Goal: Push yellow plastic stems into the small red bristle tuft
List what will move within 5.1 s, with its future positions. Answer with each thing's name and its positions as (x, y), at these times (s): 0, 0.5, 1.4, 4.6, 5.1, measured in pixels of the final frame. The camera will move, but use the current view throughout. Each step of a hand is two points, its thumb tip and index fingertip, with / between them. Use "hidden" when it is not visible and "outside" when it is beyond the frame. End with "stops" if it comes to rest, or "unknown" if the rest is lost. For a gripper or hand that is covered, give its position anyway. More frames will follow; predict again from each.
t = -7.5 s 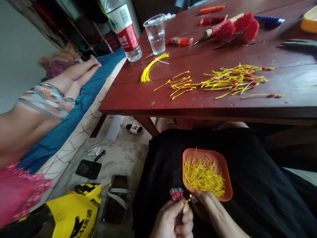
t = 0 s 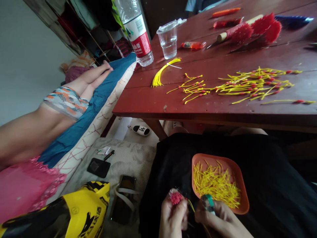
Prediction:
small red bristle tuft: (175, 197) (175, 195) (177, 195) (179, 209) (190, 213)
left hand: (184, 197)/(181, 201) (184, 195)/(182, 203) (187, 196)/(185, 207) (190, 217)/(191, 224) (204, 233)/(203, 228)

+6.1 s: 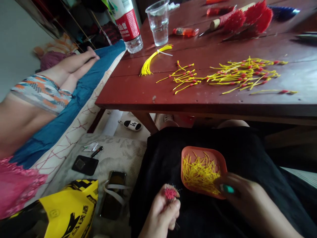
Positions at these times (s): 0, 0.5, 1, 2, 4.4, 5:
small red bristle tuft: (170, 193) (177, 195) (178, 196) (175, 193) (169, 189) (172, 187)
green-topped lighter: (227, 189) hidden hidden (199, 204) (212, 200) (212, 195)
left hand: (180, 198)/(179, 198) (186, 203)/(189, 202) (185, 204)/(189, 203) (185, 200)/(186, 197) (175, 193)/(177, 192) (178, 187)/(181, 194)
right hand: (222, 187)/(214, 187) (224, 204)/(209, 197) (223, 204)/(205, 194) (209, 201)/(203, 205) (196, 203)/(204, 216) (195, 198)/(203, 214)

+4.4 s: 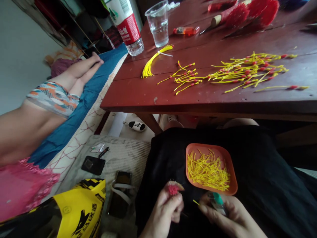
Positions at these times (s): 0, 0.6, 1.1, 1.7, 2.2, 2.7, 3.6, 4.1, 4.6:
small red bristle tuft: (173, 189) (176, 187) (180, 191) (181, 195) (179, 191) (183, 197) (179, 193) (177, 191) (182, 195)
green-topped lighter: (217, 201) (218, 197) (216, 195) (203, 201) (209, 191) (208, 190) (208, 188) (218, 191) (212, 191)
yellow plastic stem: (197, 202) (197, 197) (196, 194) (190, 191) (192, 190) (189, 191) (192, 188) (198, 189) (192, 190)
left hand: (180, 194)/(181, 193) (182, 188)/(186, 195) (188, 193)/(187, 200) (192, 195)/(191, 202) (185, 193)/(191, 194) (185, 198)/(190, 204) unknown
right hand: (201, 204)/(209, 218) (200, 199)/(208, 215) (199, 197)/(204, 210) (198, 196)/(193, 200) (196, 192)/(199, 205) (190, 192)/(200, 213) (190, 194)/(201, 210) (196, 194)/(201, 206) (192, 193)/(201, 212)

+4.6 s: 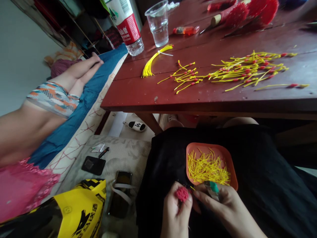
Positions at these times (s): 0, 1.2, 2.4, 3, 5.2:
small red bristle tuft: (182, 194) (178, 189) (179, 188) (175, 185) hidden
left hand: (192, 191)/(190, 203) (187, 191)/(189, 195) (189, 193)/(192, 188) (187, 191)/(188, 193) unknown
right hand: (192, 192)/(201, 210) (196, 191)/(199, 200) (192, 195)/(195, 205) (196, 200)/(202, 208) unknown

